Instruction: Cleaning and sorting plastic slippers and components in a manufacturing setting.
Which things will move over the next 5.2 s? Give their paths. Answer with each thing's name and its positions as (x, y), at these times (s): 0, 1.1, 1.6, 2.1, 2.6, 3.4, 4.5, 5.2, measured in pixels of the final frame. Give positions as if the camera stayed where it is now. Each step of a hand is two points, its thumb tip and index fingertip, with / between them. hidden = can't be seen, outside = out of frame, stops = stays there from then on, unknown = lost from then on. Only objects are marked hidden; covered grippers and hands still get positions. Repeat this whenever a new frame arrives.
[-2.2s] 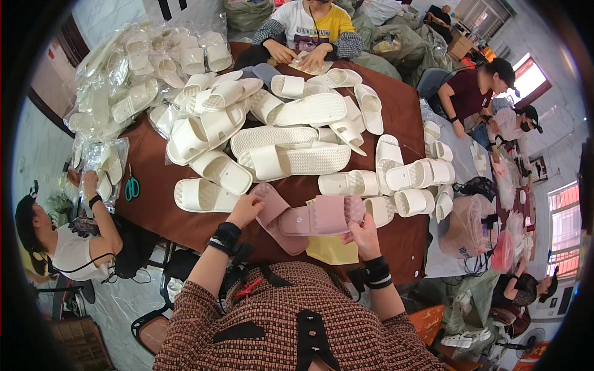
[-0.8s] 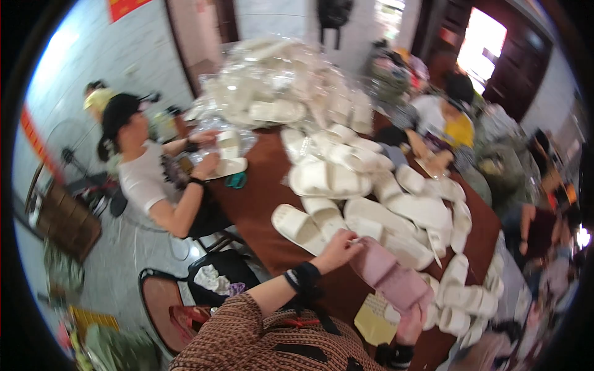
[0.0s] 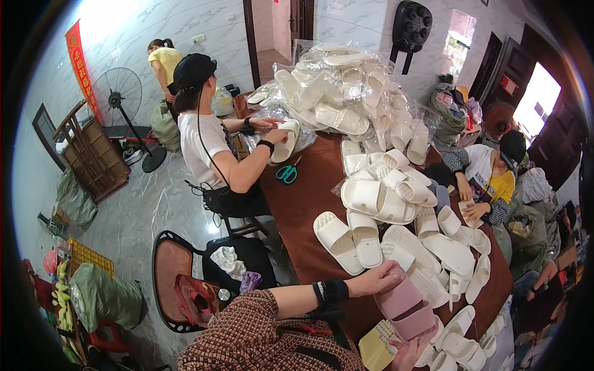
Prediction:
pink slipper: (412, 318) (397, 328) (479, 344) (500, 326) stops
pink slipper: (399, 298) (378, 300) (477, 339) (500, 321) stops
white slipper: hidden hidden (347, 186) (347, 186) (368, 233) (372, 252) (389, 301) (357, 284)
white slipper: hidden hidden (367, 177) (367, 177) (392, 228) (392, 239) (414, 319) (425, 328)
left hand: (398, 276)/(400, 267) (382, 283)/(390, 272) (346, 265)/(346, 262) (327, 237)/(322, 221) (347, 234)/(348, 217) (354, 255)/(360, 247) (374, 286)/(380, 281) (357, 243)/(362, 241)
right hand: (419, 335)/(437, 316) (405, 345)/(403, 337) (458, 364)/(454, 357) (421, 347)/(419, 342) (413, 348)/(411, 344) (414, 342)/(412, 337) (425, 334)/(421, 329) (447, 349)/(443, 345)

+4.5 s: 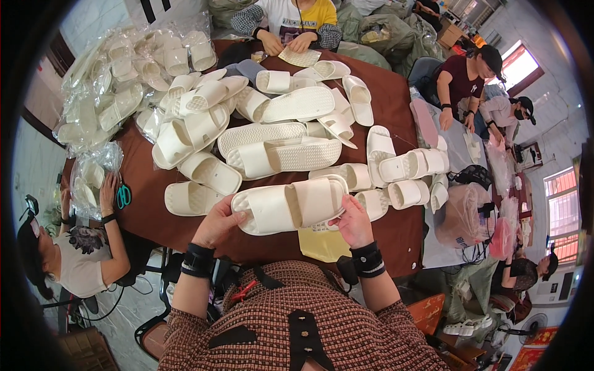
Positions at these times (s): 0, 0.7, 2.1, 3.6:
white slipper: (271, 209) (240, 217) (235, 214) (232, 220)
white slipper: (311, 201) (338, 193) (290, 206) (275, 211)
left hand: (243, 211)/(248, 198) (199, 191)/(203, 183) (283, 241)/(295, 233) (241, 232)/(244, 226)
right hand: (345, 197)/(336, 196) (387, 187)/(379, 186) (311, 249)/(307, 242) (319, 227)/(318, 220)

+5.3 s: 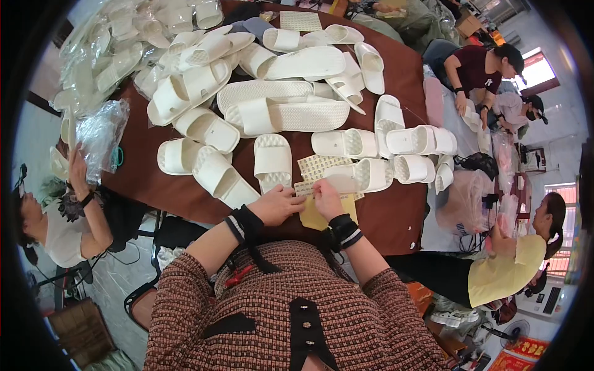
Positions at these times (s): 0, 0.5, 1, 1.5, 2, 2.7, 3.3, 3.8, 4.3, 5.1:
white slipper: (226, 180) (226, 180) (221, 177) (223, 177) (221, 175) (211, 189) (211, 189) (211, 189) (224, 182) (214, 179)
left hand: (290, 212)/(303, 207) (271, 208)/(278, 200) (229, 214)/(233, 199) (230, 211)/(235, 196) (230, 209)/(235, 196) (180, 149)/(189, 140) (205, 137)/(204, 130) (209, 156)/(206, 150) (213, 178)/(195, 165) (230, 206)/(233, 193)
right hand: (318, 189)/(316, 186) (303, 185)/(304, 181) (248, 187)/(244, 183) (261, 205)/(253, 199) (260, 208)/(252, 200) (233, 226)/(228, 210) (218, 220)/(223, 214) (235, 217)/(235, 216) (291, 175)/(287, 175) (258, 205)/(252, 200)

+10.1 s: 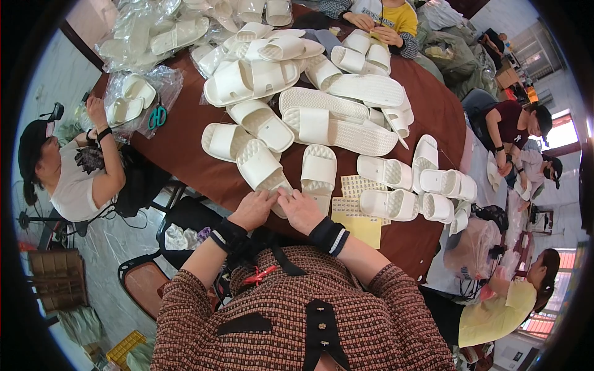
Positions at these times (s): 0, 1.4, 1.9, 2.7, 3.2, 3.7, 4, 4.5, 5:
white slipper: (264, 173) (264, 172) (265, 172) (264, 170) (268, 176) (268, 177) (268, 180) (270, 182) (269, 185)
left hand: (266, 208)/(277, 194) (269, 203)/(281, 191) (270, 201)/(279, 183) (268, 202)/(278, 185) (265, 204)/(276, 185) (268, 203)/(281, 187) (263, 204)/(275, 190) (249, 174)/(244, 160) (249, 177)/(248, 176)
right hand: (286, 208)/(285, 201) (291, 212)/(288, 205) (293, 215)/(290, 209) (289, 207)/(288, 201) (296, 215)/(294, 210) (311, 197)/(307, 192) (324, 165)/(325, 153) (336, 168)/(340, 167) (340, 177)/(341, 184)

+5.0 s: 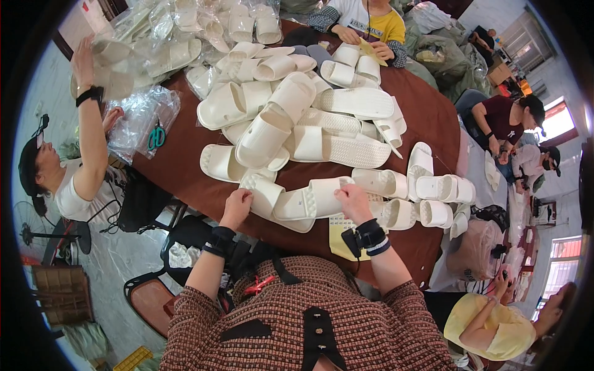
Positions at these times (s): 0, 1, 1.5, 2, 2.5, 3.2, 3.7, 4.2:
white slipper: (269, 201) (264, 201) (340, 179) (443, 154) (439, 145) stops
white slipper: (314, 199) (300, 205) (366, 198) (453, 154) (443, 142) stops
white slipper: (265, 136) (265, 136) (265, 136) (265, 136) (269, 138) (258, 181) (276, 206) (263, 204)
white slipper: (291, 100) (291, 100) (291, 100) (291, 100) (291, 100) (301, 135) (338, 195) (353, 202)
left hand: (250, 195)/(248, 193) (234, 184)/(238, 178) (267, 173)/(268, 161) (247, 154)/(238, 150) (252, 156)/(249, 149) (225, 194)/(233, 179) (243, 199)/(250, 191) (235, 178)/(239, 173)
right hand: (337, 191)/(338, 197) (307, 200)/(305, 208) (378, 206)/(375, 207) (425, 196)/(422, 192) (374, 211)/(369, 208) (356, 199)/(351, 194) (376, 188)/(369, 185) (384, 171)/(377, 168)

